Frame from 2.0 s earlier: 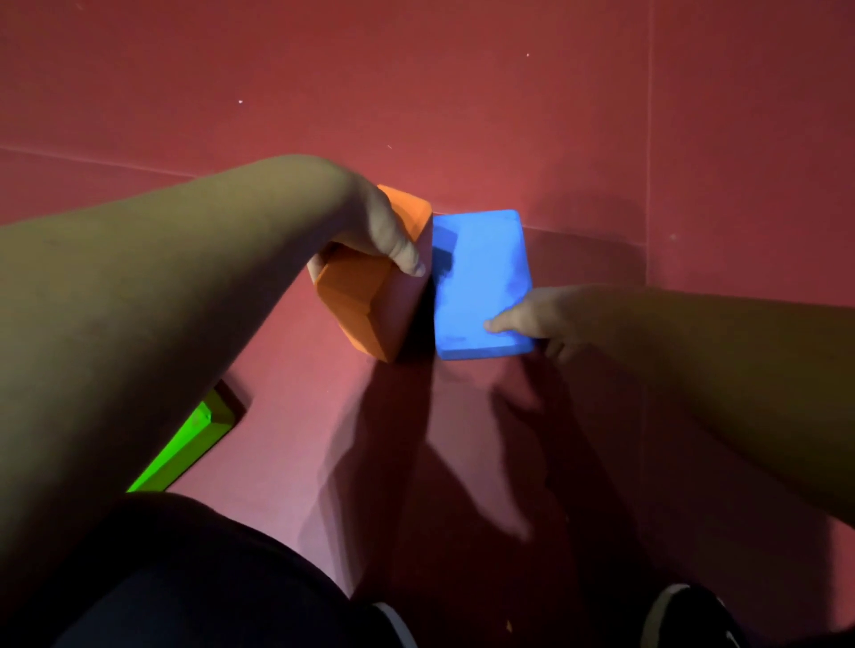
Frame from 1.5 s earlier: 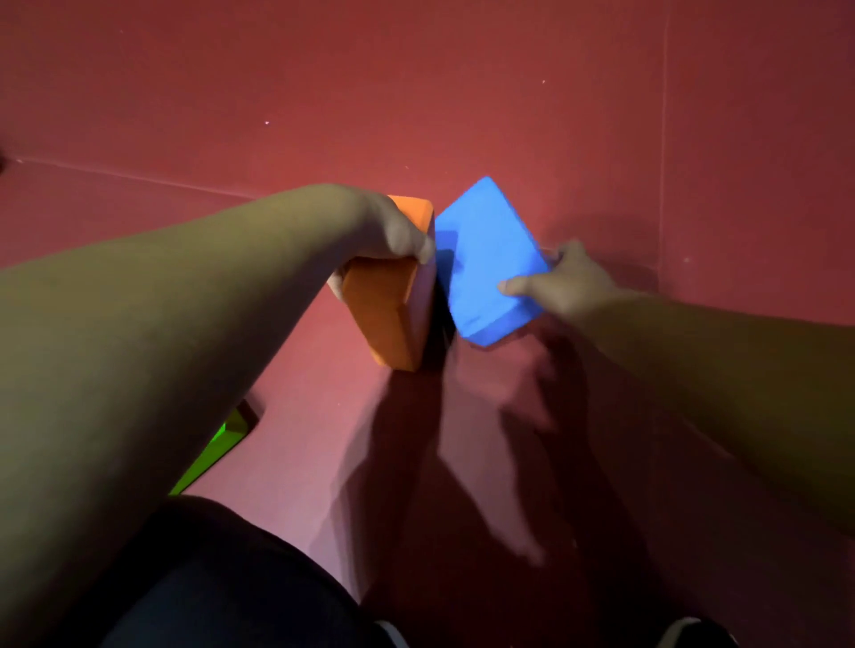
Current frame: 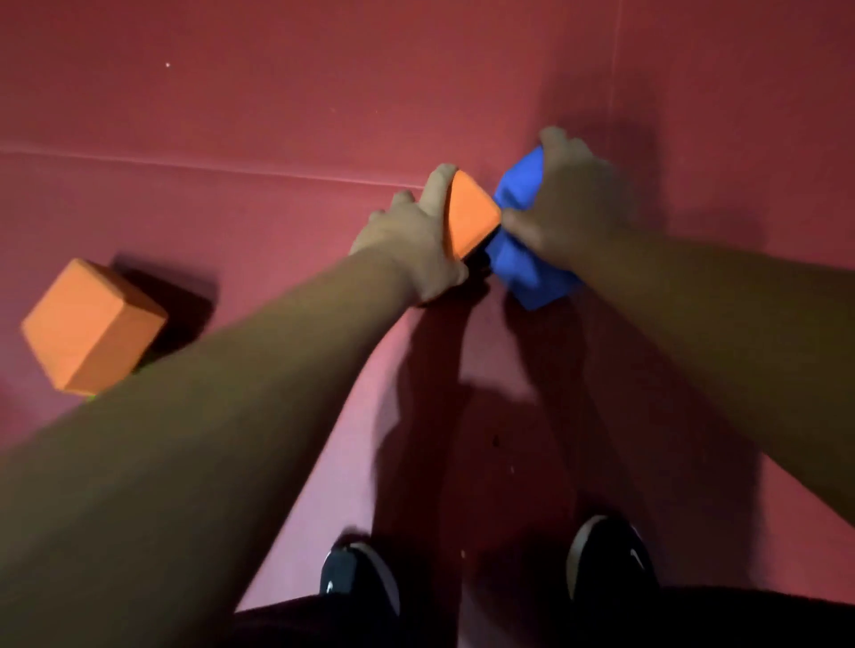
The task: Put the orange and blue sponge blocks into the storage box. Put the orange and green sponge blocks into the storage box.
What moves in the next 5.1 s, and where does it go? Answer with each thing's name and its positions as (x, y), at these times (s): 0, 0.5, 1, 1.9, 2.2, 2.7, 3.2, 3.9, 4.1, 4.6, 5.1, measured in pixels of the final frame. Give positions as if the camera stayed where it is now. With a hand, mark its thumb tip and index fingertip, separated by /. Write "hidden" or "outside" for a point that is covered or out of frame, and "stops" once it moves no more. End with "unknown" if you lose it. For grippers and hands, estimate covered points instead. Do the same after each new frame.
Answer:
orange sponge block: (461, 220) (616, 480) outside outside outside outside outside hidden hidden hidden hidden
blue sponge block: (532, 234) (674, 409) outside outside outside outside outside outside outside hidden hidden
left hand: (462, 274)/(441, 166) (722, 630)/(645, 486) outside unknown
right hand: (502, 214)/(543, 152) (768, 460)/(839, 417) outside unknown

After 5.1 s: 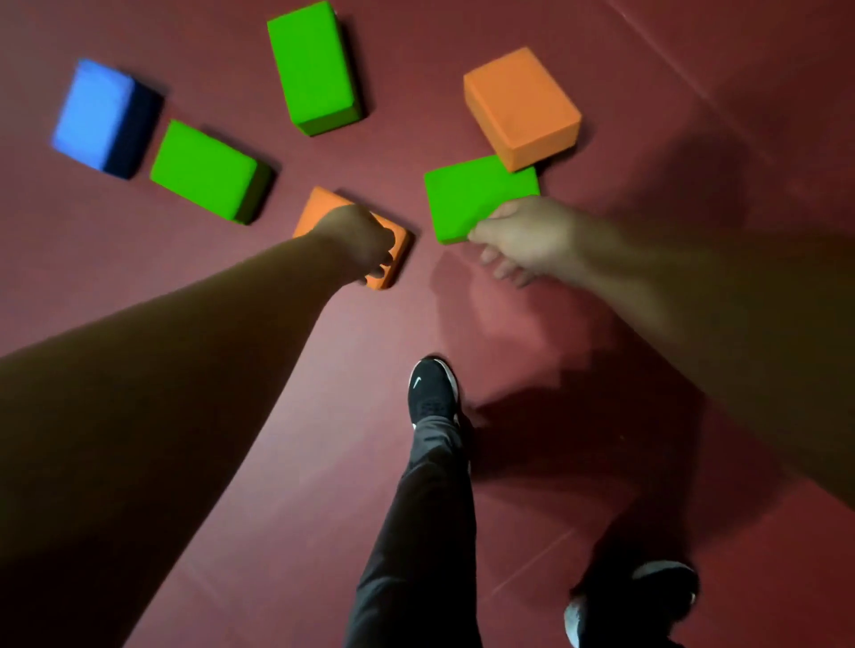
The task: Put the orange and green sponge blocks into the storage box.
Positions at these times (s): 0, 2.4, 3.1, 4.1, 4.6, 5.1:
orange sponge block: (350, 236) (376, 210) (544, 294) outside outside outside
green sponge block: (478, 196) (454, 135) (655, 352) outside outside outside
left hand: (384, 238)/(389, 249) (373, 178)/(318, 166) (624, 319)/(589, 248) outside outside outside
right hand: (474, 234)/(477, 239) (456, 155)/(483, 107) (652, 358)/(723, 335) outside outside outside

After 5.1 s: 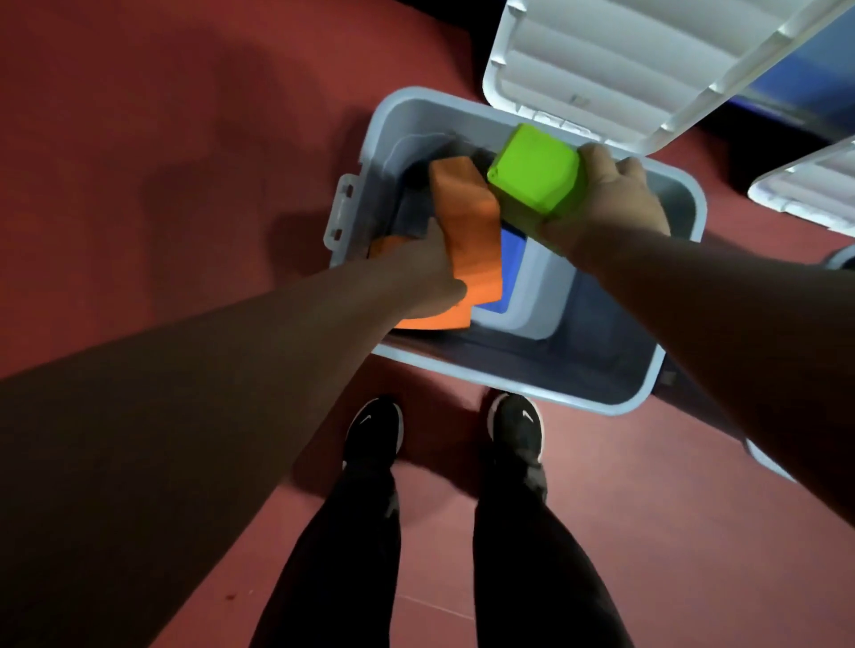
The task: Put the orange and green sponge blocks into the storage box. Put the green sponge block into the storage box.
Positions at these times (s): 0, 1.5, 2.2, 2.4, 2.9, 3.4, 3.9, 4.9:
orange sponge block: (466, 230) (492, 238) (492, 238) (492, 238) hidden hidden hidden hidden
green sponge block: (537, 180) (637, 285) (637, 285) hidden hidden hidden hidden hidden

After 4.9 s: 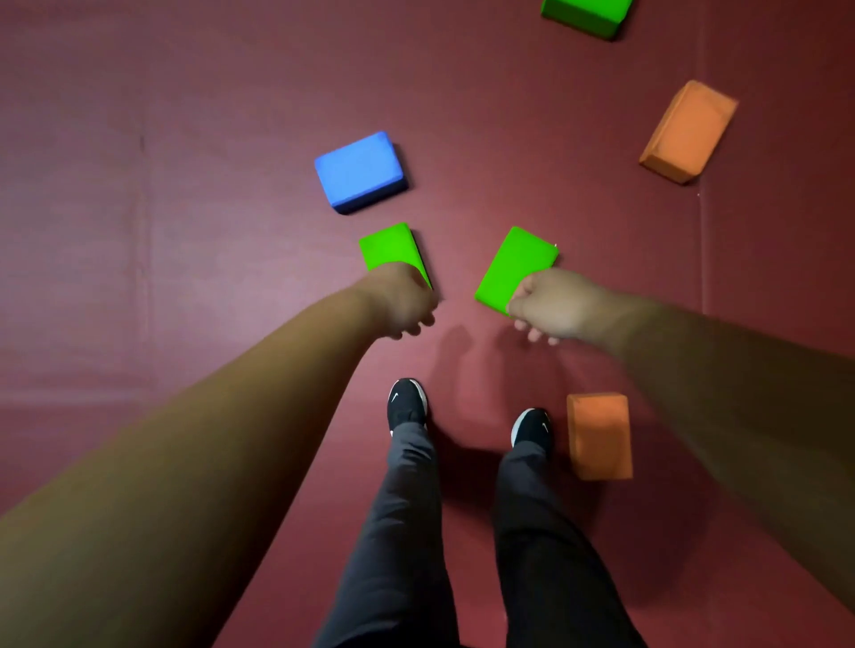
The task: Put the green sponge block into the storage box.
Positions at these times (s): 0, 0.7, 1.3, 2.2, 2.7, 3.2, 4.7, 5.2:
green sponge block: (394, 254) (394, 254) (384, 249) (405, 312) (507, 246) outside outside outside
green sponge block: (516, 270) (516, 270) (525, 262) (530, 302) (673, 280) outside hidden outside
left hand: (426, 298)/(431, 314) (432, 323)/(421, 332) (411, 292)/(396, 310) (417, 312)/(385, 307) (587, 290)/(533, 231) unknown
right hand: (516, 308)/(518, 324) (518, 314)/(523, 320) (497, 295)/(514, 305) (519, 302)/(561, 284) (690, 330)/(728, 208) unknown

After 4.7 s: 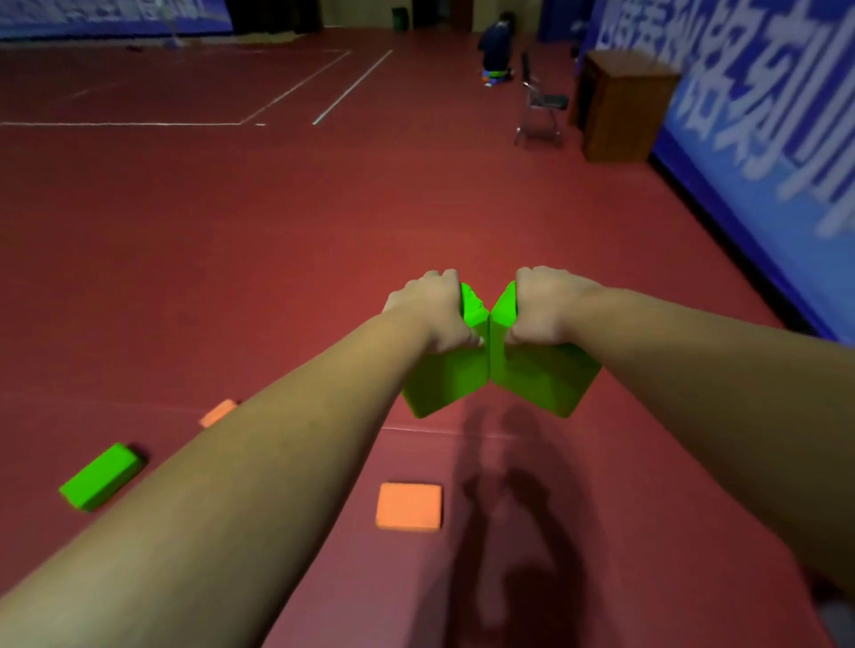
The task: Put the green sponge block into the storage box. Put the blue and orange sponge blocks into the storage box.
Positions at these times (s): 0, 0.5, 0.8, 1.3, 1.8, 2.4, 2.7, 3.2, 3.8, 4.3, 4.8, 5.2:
green sponge block: (449, 354) (823, 427) outside outside outside outside outside outside outside outside hidden hidden
green sponge block: (537, 357) outside outside outside outside outside outside outside outside outside hidden hidden
left hand: (485, 343)/(451, 295) outside outside outside outside outside outside outside outside outside (827, 279)/(817, 292) (527, 341)/(528, 353)
right hand: (499, 346)/(521, 298) outside outside outside outside outside outside outside outside outside outside (595, 333)/(603, 347)

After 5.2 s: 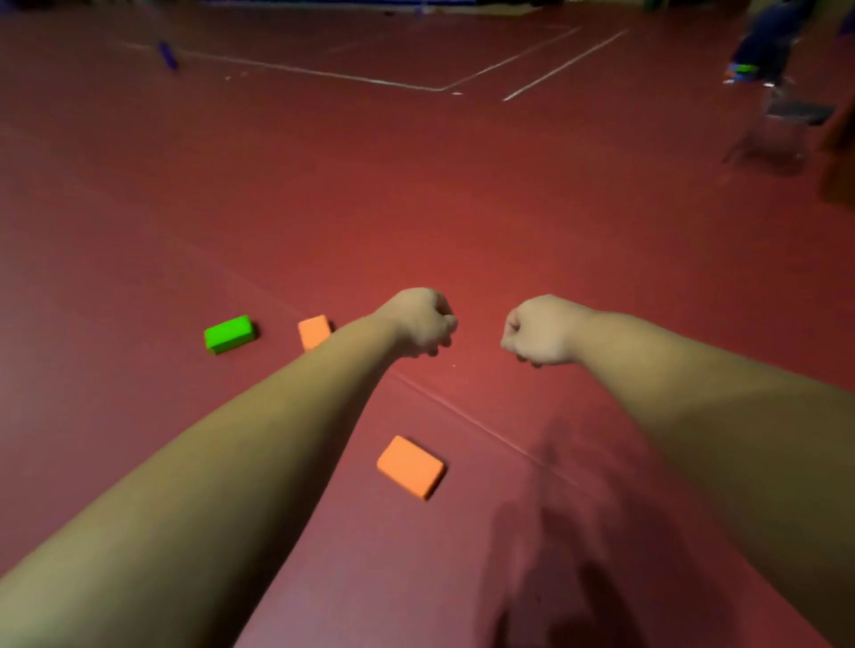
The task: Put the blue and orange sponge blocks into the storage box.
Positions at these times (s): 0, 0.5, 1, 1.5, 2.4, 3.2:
orange sponge block: (410, 466) (410, 466) (410, 466) (410, 466) (404, 471) (222, 450)
left hand: (443, 323)/(447, 337) (256, 371)/(266, 380) (309, 313)/(311, 323) (348, 404)/(347, 414) (384, 469)/(385, 467) (200, 472)/(195, 474)
right hand: (512, 342)/(521, 361) (322, 336)/(333, 348) (356, 293)/(359, 301) (387, 376)/(386, 380) (387, 453)/(408, 448) (212, 448)/(224, 424)

